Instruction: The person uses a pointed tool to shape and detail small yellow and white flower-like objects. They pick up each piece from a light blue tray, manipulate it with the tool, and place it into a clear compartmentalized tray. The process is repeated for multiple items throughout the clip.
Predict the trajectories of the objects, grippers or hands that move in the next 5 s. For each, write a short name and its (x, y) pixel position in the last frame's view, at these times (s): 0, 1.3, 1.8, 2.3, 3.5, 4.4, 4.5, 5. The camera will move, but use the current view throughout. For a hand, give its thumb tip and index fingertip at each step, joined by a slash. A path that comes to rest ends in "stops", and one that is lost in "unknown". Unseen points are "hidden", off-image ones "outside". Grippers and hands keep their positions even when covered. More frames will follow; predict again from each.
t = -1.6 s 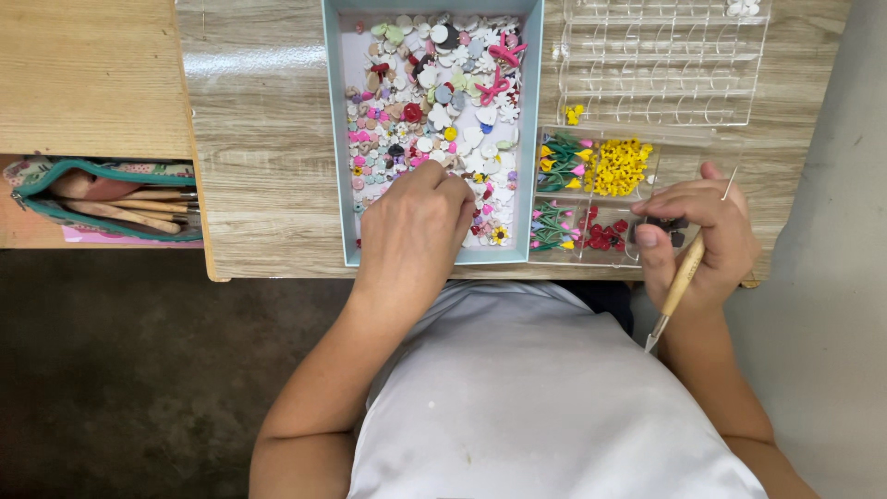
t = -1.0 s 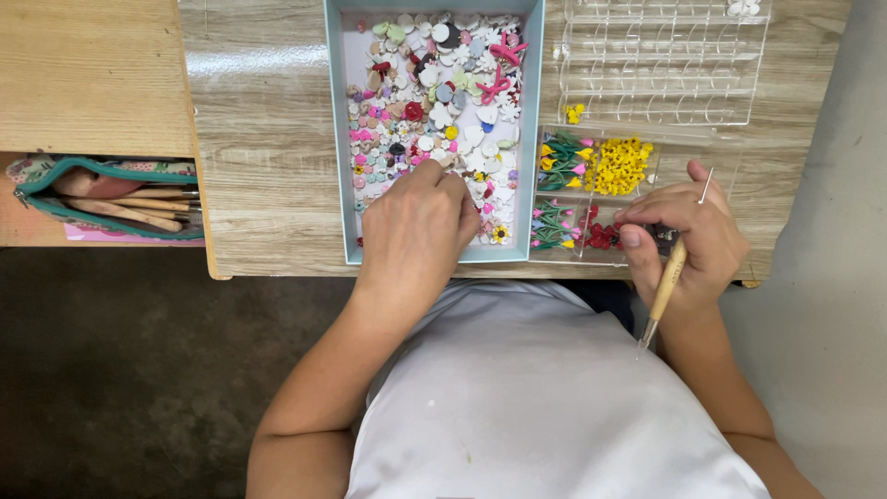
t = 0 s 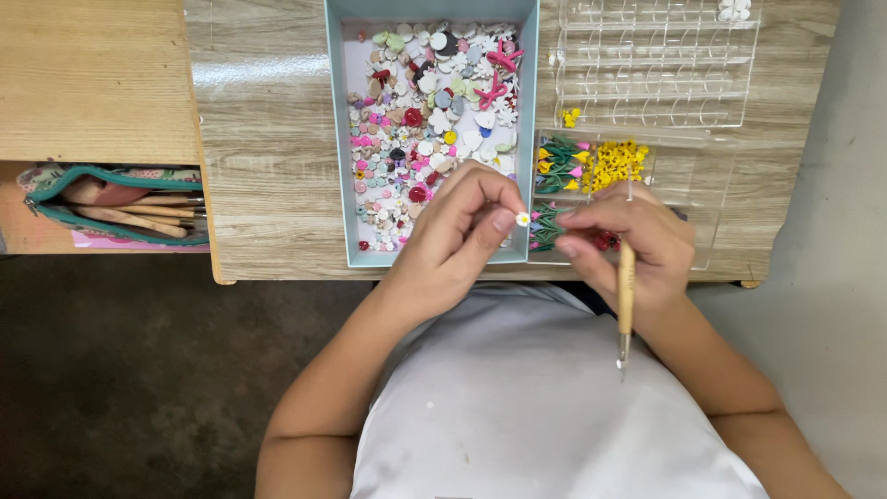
wooden-handled pointed tool: (626, 284) (703, 246) (677, 265) (682, 271) (702, 257) (699, 265) (694, 265) (663, 280)
small white and yellow flower: (523, 219) (686, 181) (664, 153) stops
small white and yellow flower: hidden hidden hidden (501, 198) (679, 191) (698, 162) stops
left hand: (508, 211)/(519, 214) (449, 182)/(455, 176) (482, 213)/(473, 210) (490, 189)/(497, 199) (495, 212)/(498, 180) (485, 189)/(483, 189) (500, 194)/(497, 190) (517, 204)/(523, 207)
right hand: (558, 239)/(569, 223) (683, 184)/(696, 179) (651, 201)/(652, 197) (646, 207)/(646, 202) (669, 191)/(688, 189) (673, 198)/(677, 190) (663, 203)/(667, 193) (619, 219)/(624, 210)

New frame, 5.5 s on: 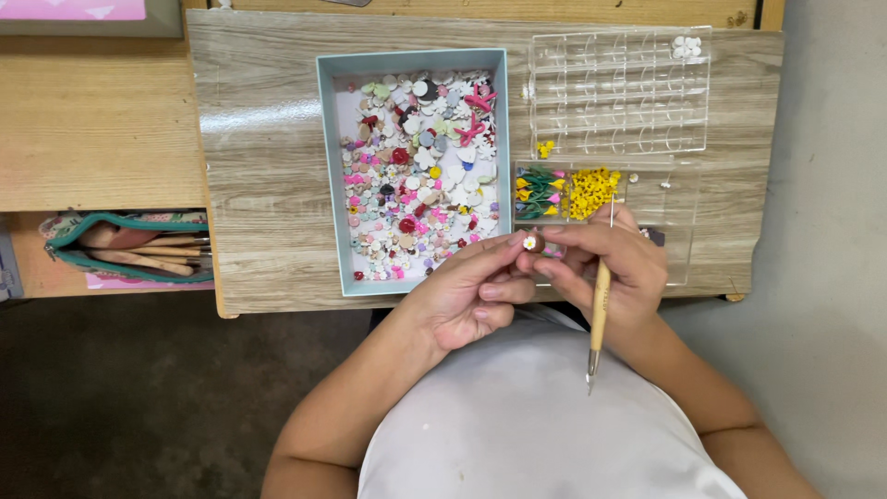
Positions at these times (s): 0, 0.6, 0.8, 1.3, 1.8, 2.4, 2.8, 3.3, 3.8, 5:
wooden-handled pointed tool: (601, 302) (677, 270) (699, 257) (693, 260) (713, 257) (698, 281) (622, 315) (702, 254) (704, 262) (704, 265)
small white and yellow flower: (529, 243) (644, 208) (677, 196) (629, 204) stops
small white and yellow flower: hidden hidden hidden hidden (485, 198) (512, 218) (564, 266) (674, 193) (656, 210) (656, 210)
left hand: (517, 241)/(533, 244) (511, 249)/(525, 221) (461, 217)/(465, 201) (485, 213)/(477, 214) (476, 201)/(487, 208) (502, 226)/(512, 221) (548, 258)/(566, 254) (453, 220)/(461, 210) (475, 226)/(468, 227) (429, 210)/(421, 219)
right hand: (532, 261)/(546, 236) (638, 213)/(655, 208) (673, 197)/(685, 197) (668, 202)/(673, 193) (691, 199)/(689, 190) (665, 219)/(673, 214) (558, 276)/(569, 251) (675, 198)/(696, 181) (683, 199)/(684, 194) (686, 201)/(682, 198)

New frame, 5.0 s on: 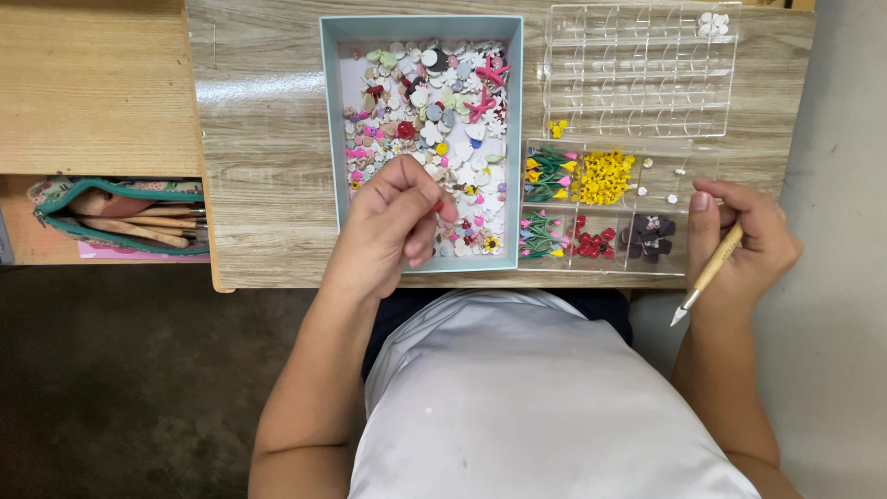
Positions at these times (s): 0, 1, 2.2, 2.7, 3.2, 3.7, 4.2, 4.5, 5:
wooden-handled pointed tool: (718, 258) (717, 259) (707, 260) (591, 280) (586, 285) (695, 263) (716, 266) (700, 290) (697, 289)
small white and yellow flower: hidden hidden (495, 189) (533, 216) (524, 216) (521, 219) (525, 223) stops
left hand: (436, 191)/(428, 199) (472, 210)/(472, 212) (485, 187)/(494, 191) (523, 214)/(542, 210) (514, 223)/(522, 203) (511, 224)/(527, 208) (515, 224)/(525, 214) (516, 226)/(523, 216) (518, 232)/(522, 216)
right hand: (704, 191)/(700, 187) (701, 191)/(698, 188) (689, 193)/(685, 187) (528, 231)/(545, 204) (525, 231)/(541, 200) (621, 217)/(618, 188) (593, 241)/(637, 235) (582, 250)/(629, 259) (579, 252)/(623, 260)

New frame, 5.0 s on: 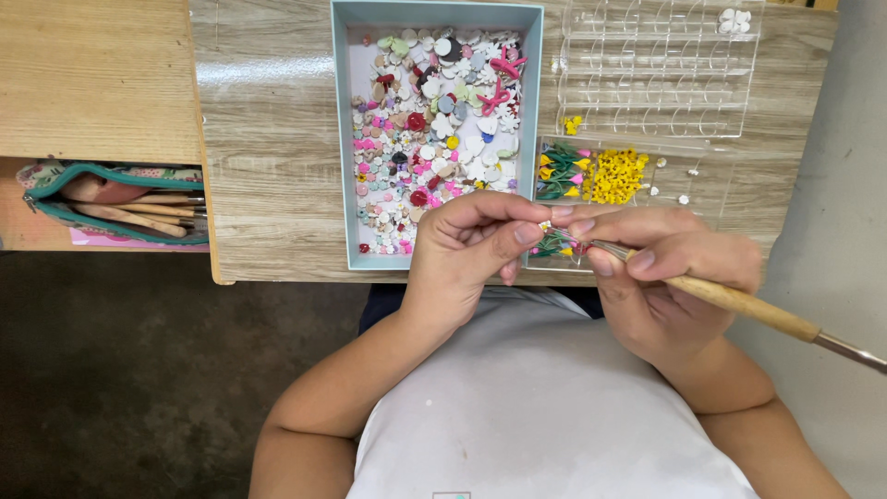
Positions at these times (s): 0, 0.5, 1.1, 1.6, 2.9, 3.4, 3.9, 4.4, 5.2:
wooden-handled pointed tool: (729, 298) (719, 297) (620, 354) (636, 348) (610, 362) (599, 363) (591, 361) (605, 362) (651, 350)
left hand: (534, 231)/(539, 214) (529, 224)/(535, 214) (522, 225)/(523, 211) (528, 231)/(522, 213) (534, 236)/(523, 227) (530, 235)/(520, 229) (529, 235)/(521, 229) (531, 236)/(521, 228) (532, 238)/(530, 223)
right hand: (602, 255)/(651, 265) (593, 251)/(626, 267) (549, 289)/(548, 275) (545, 263)/(549, 282) (532, 272)/(532, 275) (528, 271)/(537, 259) (523, 269)/(539, 243) (533, 261)/(539, 252) (567, 269)/(553, 296)

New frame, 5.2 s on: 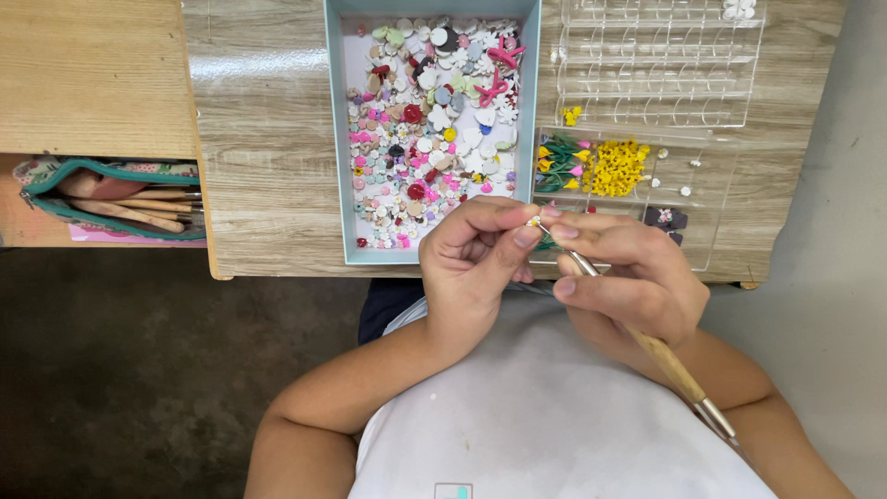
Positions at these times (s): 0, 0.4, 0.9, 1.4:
wooden-handled pointed tool: (651, 345) (621, 353) (598, 359) (598, 359)
right hand: (566, 263)/(552, 291) (546, 287)/(544, 267) (541, 283)/(540, 247) (539, 283)/(541, 248)

